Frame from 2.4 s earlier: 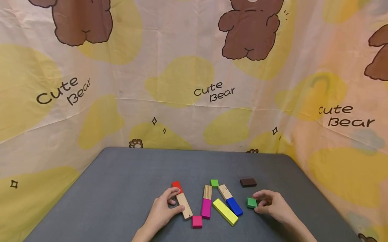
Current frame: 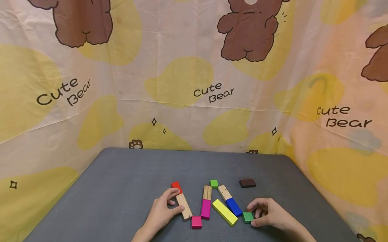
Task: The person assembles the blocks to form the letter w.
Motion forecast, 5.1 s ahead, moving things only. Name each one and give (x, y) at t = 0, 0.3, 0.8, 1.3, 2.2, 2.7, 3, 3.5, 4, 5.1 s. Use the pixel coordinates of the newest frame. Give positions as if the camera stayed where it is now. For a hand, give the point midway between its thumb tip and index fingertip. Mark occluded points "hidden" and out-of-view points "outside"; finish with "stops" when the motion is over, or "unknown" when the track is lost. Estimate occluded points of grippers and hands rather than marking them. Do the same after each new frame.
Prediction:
long yellow block: (225, 212) (225, 212) (225, 212) (225, 212) (225, 212) (225, 212) (225, 212) (224, 211) (225, 208) (247, 199)
right hand: (248, 216) (248, 216) (248, 215) (248, 214) (241, 206) (224, 207) (223, 209) (221, 211) (222, 207) (245, 199)

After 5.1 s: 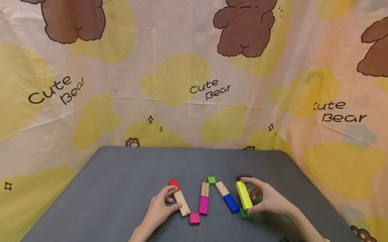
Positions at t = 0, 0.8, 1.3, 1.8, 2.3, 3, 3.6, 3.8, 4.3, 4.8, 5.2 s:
long yellow block: (244, 195) (254, 195) (253, 197) stops
right hand: (242, 195) (252, 195) (253, 197) (252, 198) (252, 198) (251, 196) (253, 191) (253, 186) (248, 180) (248, 178) (244, 176)

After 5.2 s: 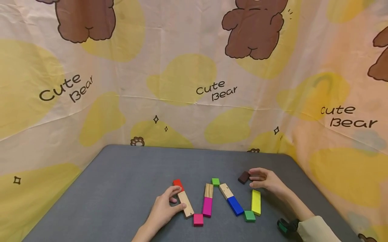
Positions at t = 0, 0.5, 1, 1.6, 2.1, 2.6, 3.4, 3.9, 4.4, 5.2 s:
dark brown block: (244, 177) (244, 177) (242, 177) (250, 174) (258, 179) (259, 183) stops
right hand: (248, 178) (243, 176) (241, 177) (249, 175) (258, 180) stops

